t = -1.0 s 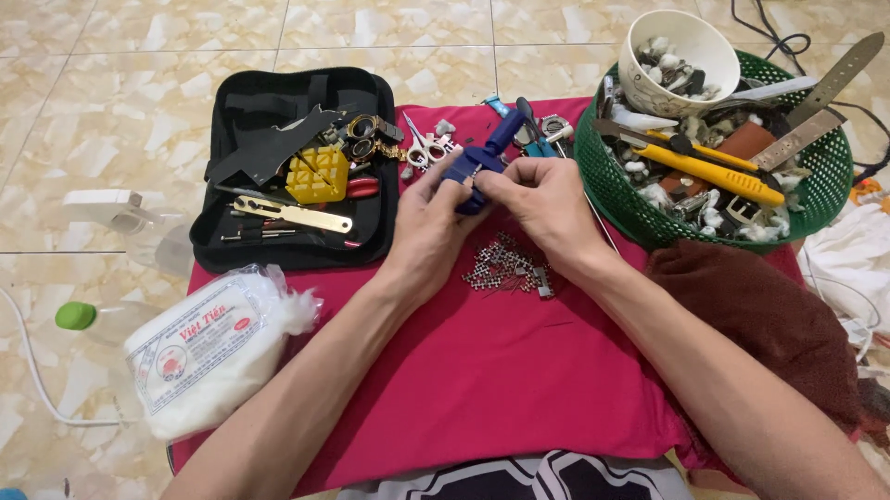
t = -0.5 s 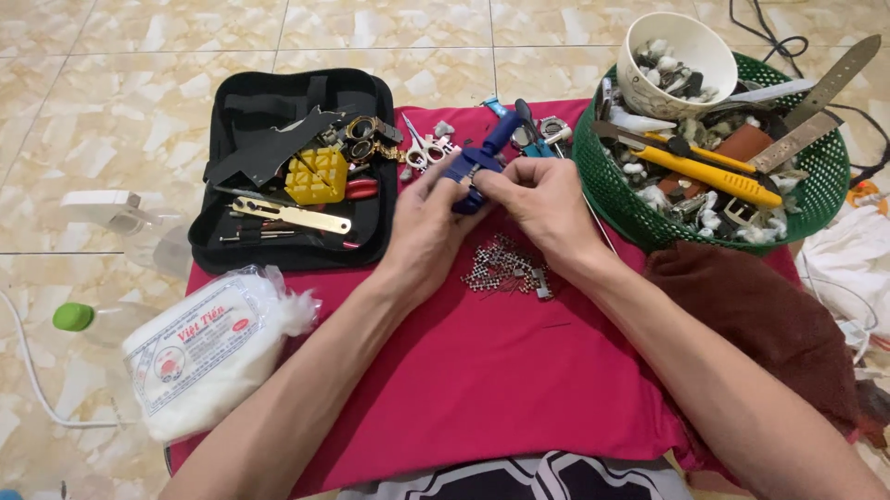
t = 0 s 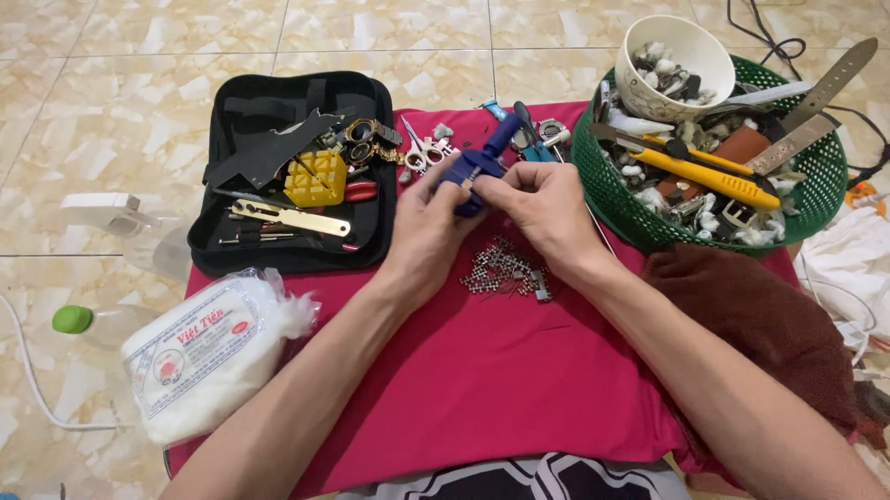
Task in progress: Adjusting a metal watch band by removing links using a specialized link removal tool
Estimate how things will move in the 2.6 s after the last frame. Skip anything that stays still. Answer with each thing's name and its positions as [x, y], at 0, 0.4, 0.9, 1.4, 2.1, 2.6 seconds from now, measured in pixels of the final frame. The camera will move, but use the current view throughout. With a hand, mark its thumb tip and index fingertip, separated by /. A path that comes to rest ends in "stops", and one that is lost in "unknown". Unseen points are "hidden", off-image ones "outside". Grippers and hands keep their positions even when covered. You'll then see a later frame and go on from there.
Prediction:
right hand: [478, 188]/[491, 206] [487, 185]/[498, 201] [480, 188]/[489, 204] [487, 188]/[494, 203] [482, 187]/[490, 203] [487, 187]/[512, 210]

